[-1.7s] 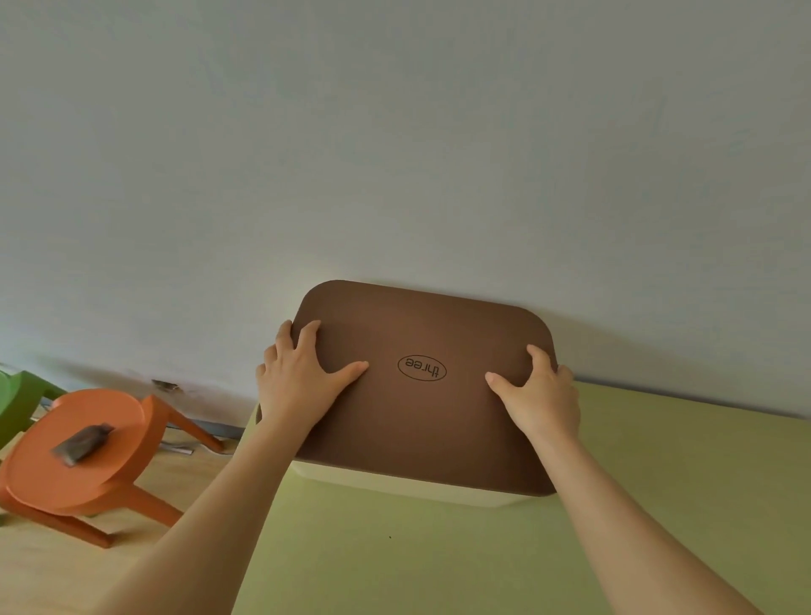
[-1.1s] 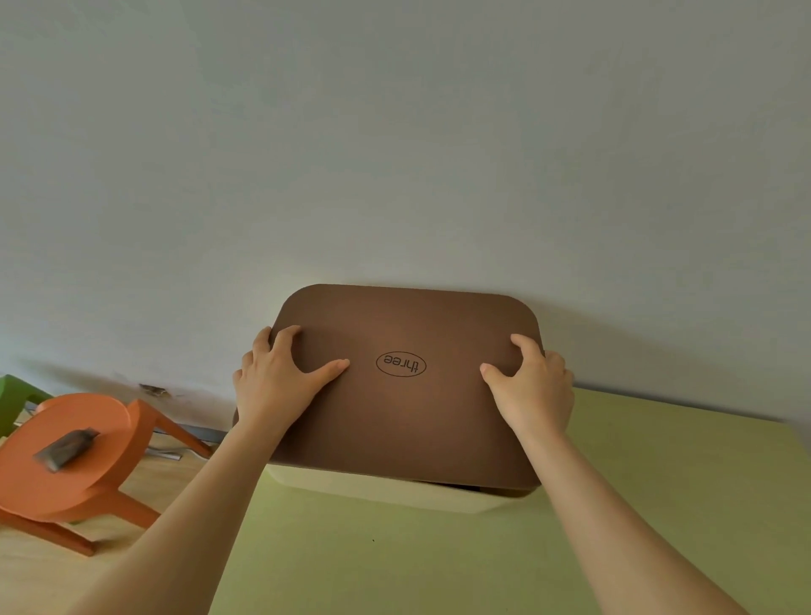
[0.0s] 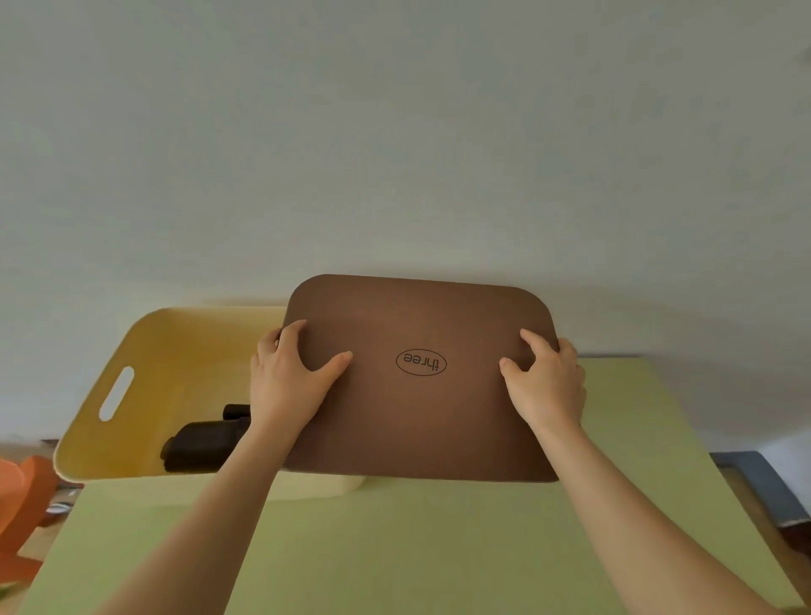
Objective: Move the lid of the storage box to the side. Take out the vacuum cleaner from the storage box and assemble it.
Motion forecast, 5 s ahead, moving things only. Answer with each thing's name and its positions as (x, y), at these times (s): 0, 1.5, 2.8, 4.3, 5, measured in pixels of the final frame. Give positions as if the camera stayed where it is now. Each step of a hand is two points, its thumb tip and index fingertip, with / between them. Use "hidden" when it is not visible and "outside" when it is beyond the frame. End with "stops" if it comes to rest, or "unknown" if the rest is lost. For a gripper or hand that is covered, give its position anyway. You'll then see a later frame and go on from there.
brown storage box lid: (419, 374) (547, 440) stops
black handheld vacuum body: (231, 437) (231, 437) (314, 453) (337, 337) (389, 338)
translucent vacuum dust cup: (186, 448) (186, 448) (186, 448) (237, 324) (292, 329)
black crevice nozzle: (237, 411) (237, 411) (237, 411) (263, 408) (202, 351)
left hand: (347, 350)/(305, 317) (475, 384)/(468, 352) (176, 430)/(202, 383) (264, 416)/(260, 404) (224, 338)/(225, 351)
right hand: (508, 356)/(527, 328) (544, 377)/(538, 361) (312, 431)/(307, 419) (354, 324)/(338, 299) (421, 331)/(400, 301)

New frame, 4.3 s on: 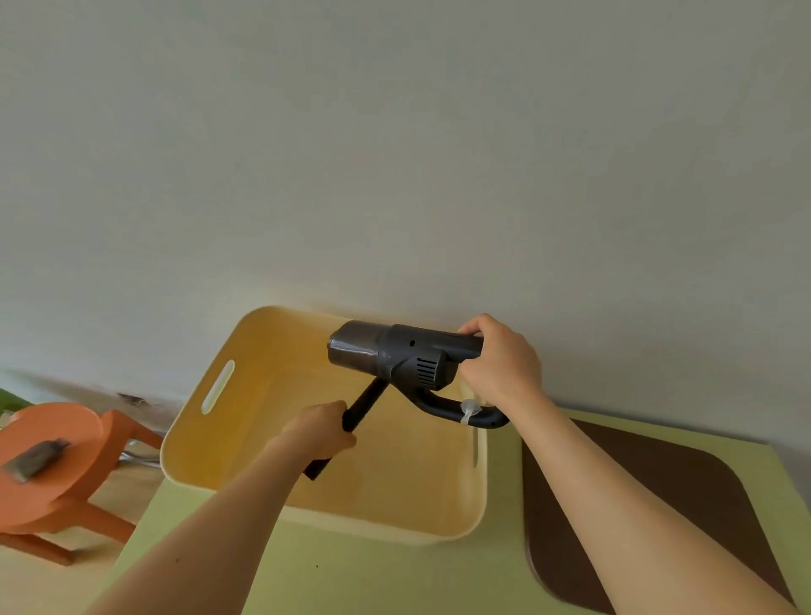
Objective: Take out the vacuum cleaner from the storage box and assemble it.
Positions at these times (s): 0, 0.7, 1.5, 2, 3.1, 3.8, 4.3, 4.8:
black handheld vacuum body: (437, 365) (520, 393) (534, 397) (559, 395) (657, 517) (641, 513) (639, 517) (656, 444)
translucent vacuum dust cup: (356, 346) (425, 368) (440, 383) (468, 369) (447, 393) (478, 380) (496, 387) (486, 373)
black crevice nozzle: (347, 425) (306, 360) (327, 355) (359, 335) (348, 367) (376, 350) (399, 346) (381, 336)
left hand: (351, 436)/(345, 420) (335, 355)/(331, 366) (363, 346)/(363, 361) (401, 329)/(397, 348) (445, 363)/(424, 379) (473, 353)/(445, 363) (491, 358)/(469, 366) (474, 336)/(462, 352)
right hand: (474, 365)/(459, 332) (560, 392)/(540, 353) (585, 400)/(555, 358) (608, 402)/(584, 360) (545, 470)/(529, 432) (619, 521)/(651, 536) (619, 534)/(626, 563) (619, 428)/(631, 430)

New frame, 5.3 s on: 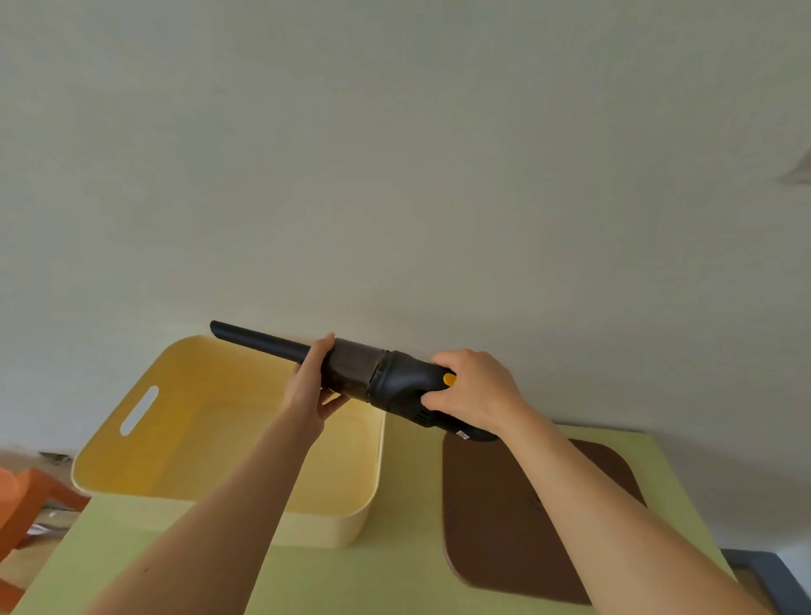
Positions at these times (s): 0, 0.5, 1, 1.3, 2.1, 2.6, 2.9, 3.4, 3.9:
black handheld vacuum body: (428, 394) (416, 401) (429, 406) (445, 414) (445, 386) (467, 423) (476, 431) (570, 494) outside
translucent vacuum dust cup: (352, 369) (344, 368) (363, 367) (380, 367) (388, 367) (399, 366) (407, 375) (490, 401) outside
black crevice nozzle: (261, 341) (247, 336) (270, 315) (295, 316) (311, 339) (336, 303) (344, 312) (429, 321) (765, 451)
left hand: (339, 337)/(331, 354) (330, 336)/(321, 352) (353, 339)/(344, 343) (371, 338)/(366, 349) (388, 337)/(381, 355) (396, 336)/(393, 345) (405, 346)/(406, 351) (474, 355)/(485, 368) (776, 508)/(763, 518)
right hand: (429, 398)/(441, 388) (404, 393)/(418, 389) (411, 394)/(432, 393) (428, 396)/(451, 397) (431, 385)/(452, 367) (448, 395)/(470, 403) (460, 404)/(475, 414) (547, 467)/(564, 464) outside

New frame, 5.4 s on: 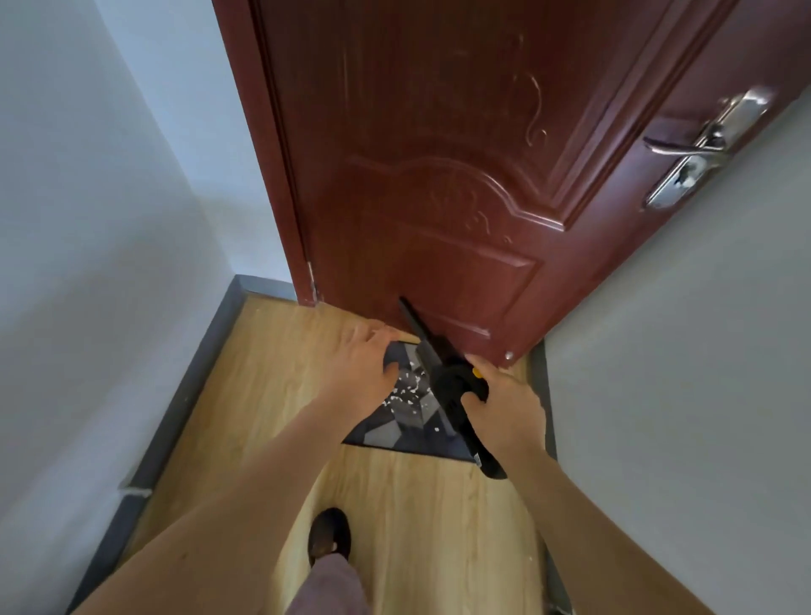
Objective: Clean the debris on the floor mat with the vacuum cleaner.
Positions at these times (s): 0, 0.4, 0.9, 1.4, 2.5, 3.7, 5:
black handheld vacuum body: (461, 399) (450, 391) (451, 407) (471, 410) (462, 408) (438, 404) (482, 419)
translucent vacuum dust cup: (435, 355) (435, 360) (442, 390) (461, 394) (451, 394) (427, 391) (469, 405)
black crevice nozzle: (414, 320) (423, 335) (435, 376) (454, 384) (445, 386) (419, 384) (462, 398)
left hand: (394, 359)/(395, 332) (408, 364)/(408, 344) (425, 384)/(424, 372) (434, 390)/(434, 377) (427, 379)/(432, 362) (402, 380)/(411, 362) (437, 390)/(447, 372)
right hand: (471, 386)/(467, 345) (454, 393)/(456, 362) (455, 406)/(455, 391) (479, 403)/(475, 390) (469, 397)/(464, 387) (444, 390)/(441, 377) (490, 406)/(486, 398)

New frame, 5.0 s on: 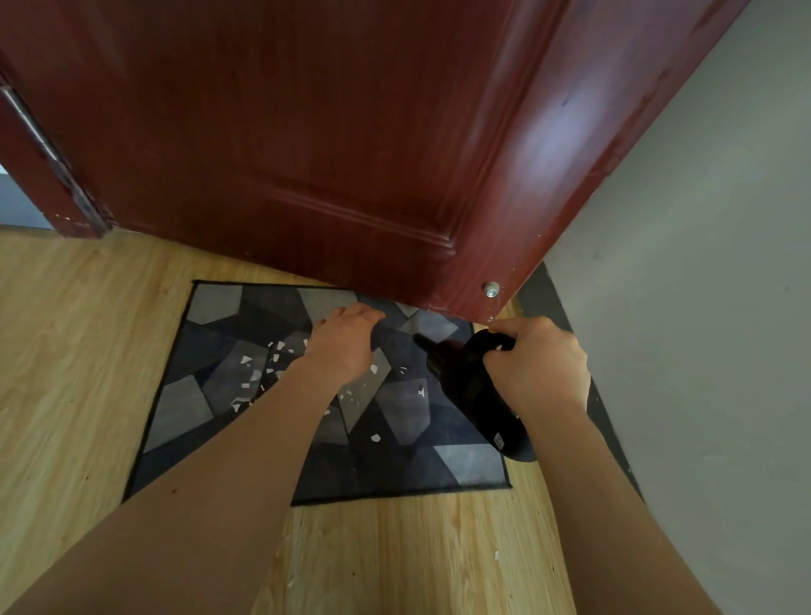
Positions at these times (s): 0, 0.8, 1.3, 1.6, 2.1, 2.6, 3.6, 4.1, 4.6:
black handheld vacuum body: (485, 391) (456, 390) (439, 335) (442, 321) (463, 322) (454, 350) (398, 376) (372, 379) (333, 377)
translucent vacuum dust cup: (445, 360) (417, 359) (418, 304) (421, 292) (443, 299) (425, 322) (358, 353) (329, 356) (289, 358)
black crevice nozzle: (424, 344) (399, 347) (403, 297) (405, 269) (428, 278) (406, 306) (336, 340) (304, 344) (263, 347)
dark red wooden door: (342, 127) (342, 127) (374, 114) (370, 111) (360, 94) (319, 109) stops
left hand: (363, 349)/(381, 307) (382, 325)/(404, 275) (420, 253)/(447, 193) (407, 238)/(434, 175) (408, 251)/(424, 193) (365, 341)/(375, 285) (292, 348)/(307, 291) (272, 353)/(289, 295) (230, 362)/(248, 310)
right hand: (503, 350)/(485, 335) (470, 350)/(450, 331) (459, 310)/(438, 287) (465, 306)/(447, 287) (481, 308)/(462, 291) (474, 324)/(457, 293) (405, 333)/(396, 300) (375, 332)/(366, 304) (338, 338)/(325, 318)

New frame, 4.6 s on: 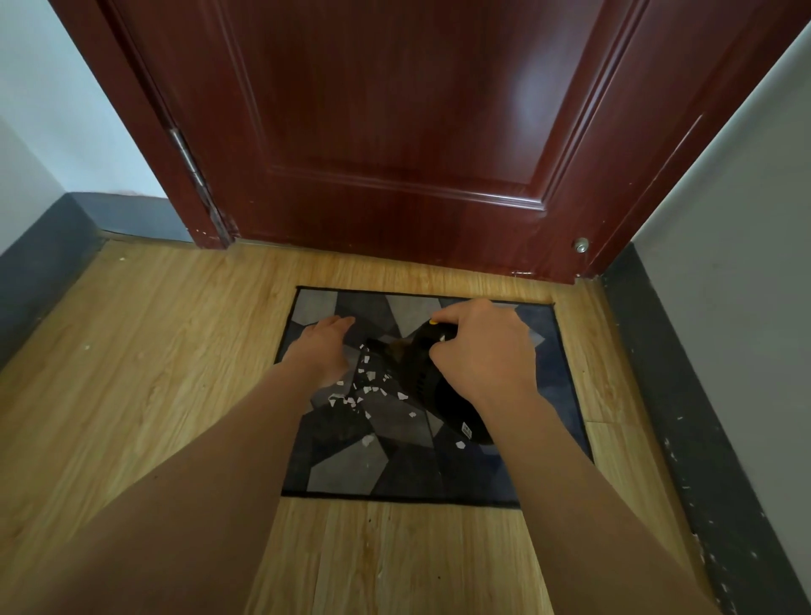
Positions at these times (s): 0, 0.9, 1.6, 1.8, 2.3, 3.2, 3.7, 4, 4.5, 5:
black handheld vacuum body: (437, 378) (473, 378) (441, 388) (428, 390) (409, 392) (501, 398) (525, 402) (540, 408) (561, 414) (559, 416)
translucent vacuum dust cup: (398, 356) (436, 356) (400, 371) (384, 374) (360, 375) (456, 378) (478, 382) (491, 385) (506, 394) (503, 399)
black crevice nozzle: (375, 345) (414, 343) (375, 361) (359, 366) (332, 366) (432, 366) (453, 371) (466, 373) (481, 381) (477, 389)
left hand: (335, 359)/(349, 313) (352, 355)/(369, 311) (325, 368)/(334, 325) (324, 371)/(331, 328) (324, 373)/(332, 327) (375, 361)/(391, 320) (387, 368)/(408, 328) (407, 373)/(430, 330) (423, 371)/(448, 329) (427, 370)/(450, 329)
right hand: (444, 341)/(430, 321) (473, 339)/(467, 305) (445, 347)/(430, 317) (430, 351)/(414, 320) (411, 351)/(395, 319) (505, 352)/(489, 321) (531, 355)/(514, 326) (547, 360)/(531, 328) (571, 366)/(553, 336) (569, 369)/(547, 340)

